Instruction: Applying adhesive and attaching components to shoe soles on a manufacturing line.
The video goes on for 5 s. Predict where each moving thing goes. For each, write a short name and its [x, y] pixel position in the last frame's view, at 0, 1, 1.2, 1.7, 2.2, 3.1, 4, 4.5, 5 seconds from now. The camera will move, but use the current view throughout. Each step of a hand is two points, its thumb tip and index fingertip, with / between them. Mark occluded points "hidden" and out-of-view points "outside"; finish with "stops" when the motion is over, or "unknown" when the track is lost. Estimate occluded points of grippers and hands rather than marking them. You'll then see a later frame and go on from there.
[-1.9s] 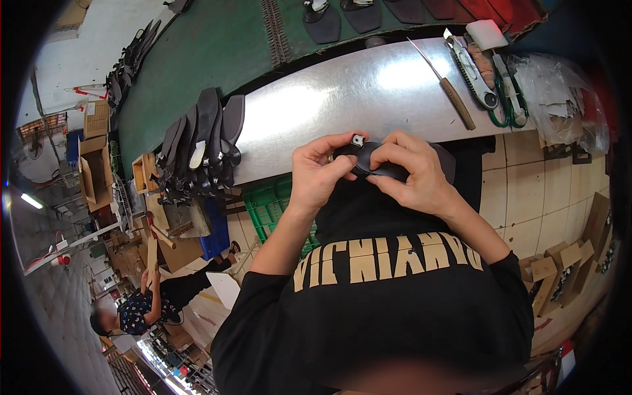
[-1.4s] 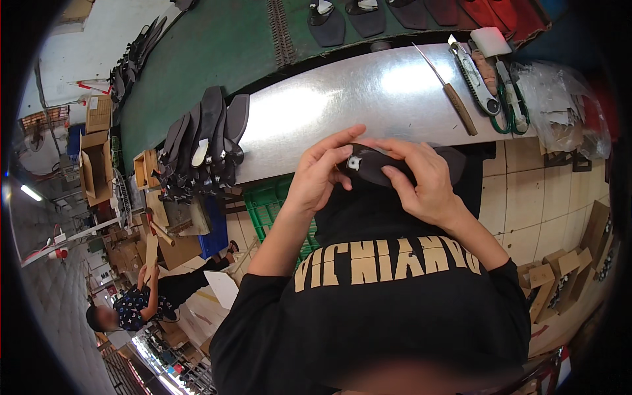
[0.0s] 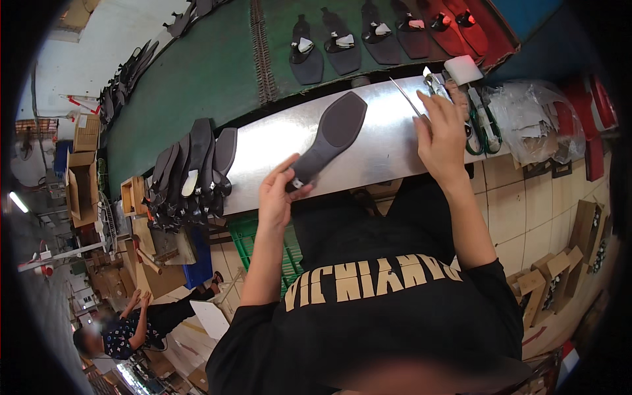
black shoe sole with attached heel: [329, 139] [358, 126] [364, 128] [372, 145] [379, 157] [284, 139] [331, 126] [226, 120] [151, 172]
thin wooden-handled knife: [418, 114] [354, 169] [348, 200] [344, 197] [346, 187] [339, 184] [343, 186] [387, 129] [408, 116]
left hand: [291, 170]/[297, 159] [324, 155]/[336, 160] [301, 148]/[327, 155] [274, 167]/[326, 171] [259, 171]/[325, 172] [282, 148]/[318, 163] [333, 146]/[351, 150] [231, 148]/[225, 131] [154, 191]/[152, 185]
right hand: [423, 121]/[425, 101] [367, 185]/[357, 162] [358, 205]/[352, 168] [351, 206]/[344, 175] [361, 196]/[353, 190] [353, 195]/[355, 191] [345, 195]/[338, 175] [395, 152]/[381, 123] [416, 127]/[411, 114]

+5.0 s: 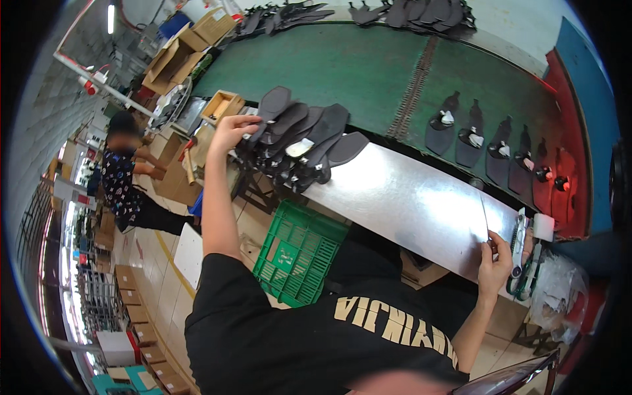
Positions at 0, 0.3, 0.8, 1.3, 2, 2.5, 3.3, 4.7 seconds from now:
black shoe sole: [442, 126] [442, 126] [442, 126] [438, 135] [493, 285] [449, 308] [441, 271] [437, 268]
small black heel with white patch: [442, 119] [442, 119] [443, 122] [435, 120] [417, 267] [426, 282] [421, 252] [417, 249]
left hand: [257, 129]/[258, 122] [253, 99]/[252, 95] [444, 125]/[439, 115] [436, 126]/[433, 116] [412, 269]/[422, 253] [418, 283]/[430, 264] [414, 253]/[425, 235] [412, 251]/[422, 236]
right hand: [488, 246]/[492, 234] [492, 246]/[497, 234] [468, 237]/[470, 227] [471, 236]/[472, 229] [500, 286]/[496, 272] [449, 302]/[466, 293] [435, 284]/[450, 258] [432, 282]/[445, 255]

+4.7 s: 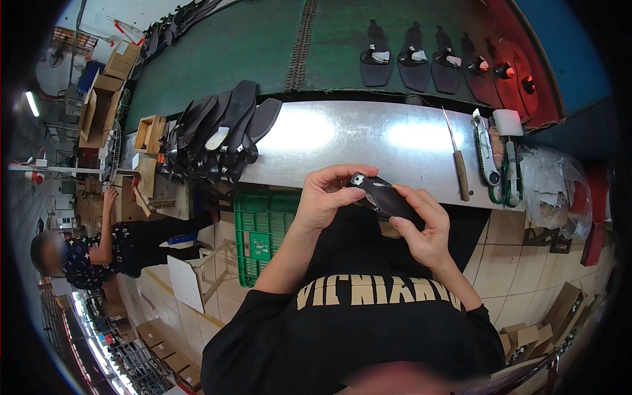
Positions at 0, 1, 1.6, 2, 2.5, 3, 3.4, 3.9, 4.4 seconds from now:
thin wooden-handled knife: [458, 154] [458, 154] [458, 154] [458, 154] [458, 154] [458, 154] [458, 154] [458, 154] [372, 195]
black shoe sole: [395, 202] [390, 209] [403, 204] [395, 206] [394, 196] [398, 201] [395, 205] [378, 145] [389, 134]
small black heel with white patch: [363, 190] [371, 200] [371, 188] [370, 189] [366, 185] [359, 194] [360, 200] [315, 168] [344, 177]
left hand: [359, 194]/[364, 173] [355, 206]/[372, 188] [358, 192]/[373, 169] [358, 194]/[373, 171] [358, 179]/[369, 155] [367, 187]/[378, 181] [371, 189]/[375, 189] [319, 154]/[328, 148] [343, 155]/[351, 160]
right hand: [396, 220]/[397, 186] [390, 219]/[387, 188] [389, 207]/[385, 198] [382, 218]/[382, 202] [384, 209]/[385, 197] [388, 197]/[391, 182] [387, 199]/[390, 193] [462, 135]/[460, 123] [386, 201]/[379, 171]

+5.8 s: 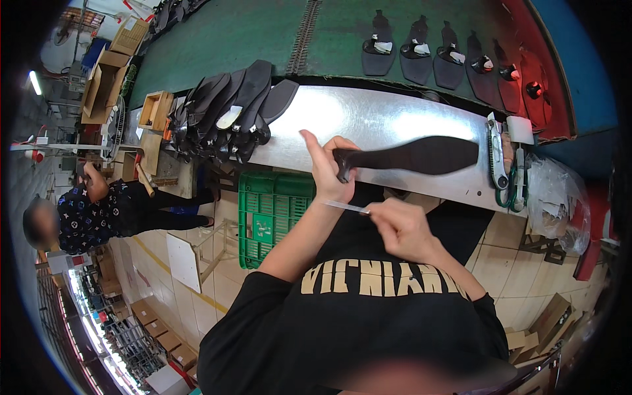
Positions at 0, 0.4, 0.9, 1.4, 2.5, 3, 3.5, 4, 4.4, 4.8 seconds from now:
thin wooden-handled knife: [360, 210] [378, 176] [356, 201] [435, 150] [474, 143] [476, 147] [478, 152] stops
black shoe sole: [415, 156] [329, 110] [345, 99] [172, 75] [200, 91] stops
small black heel with white patch: [344, 166] [361, 170] [354, 156] [158, 110] [168, 125] stops
black shoe sole: [378, 47] [378, 47] [378, 47] [378, 47] [378, 47] [453, 151] [406, 185] [405, 189] [404, 194] [406, 198]
small black heel with white patch: [378, 45] [378, 45] [378, 45] [378, 45] [366, 49] [379, 155] [371, 169] [371, 173] [372, 177] [374, 185]
left hand: [302, 132]/[347, 153] [334, 136]/[360, 154] [316, 122]/[357, 137] [164, 94]/[167, 93] [371, 51]/[364, 43] [374, 160]/[381, 145] [364, 173]/[370, 150] [368, 176]/[374, 156] [370, 186]/[377, 161] [363, 189]/[378, 171]
right hand: [382, 210]/[374, 204] [390, 188]/[390, 185] [377, 202]/[376, 199] [438, 155]/[433, 161] [467, 161]/[472, 140] [458, 169]/[463, 153] [408, 205]/[414, 171] [407, 205]/[409, 175] [409, 206]/[407, 176] [404, 206]/[403, 177]

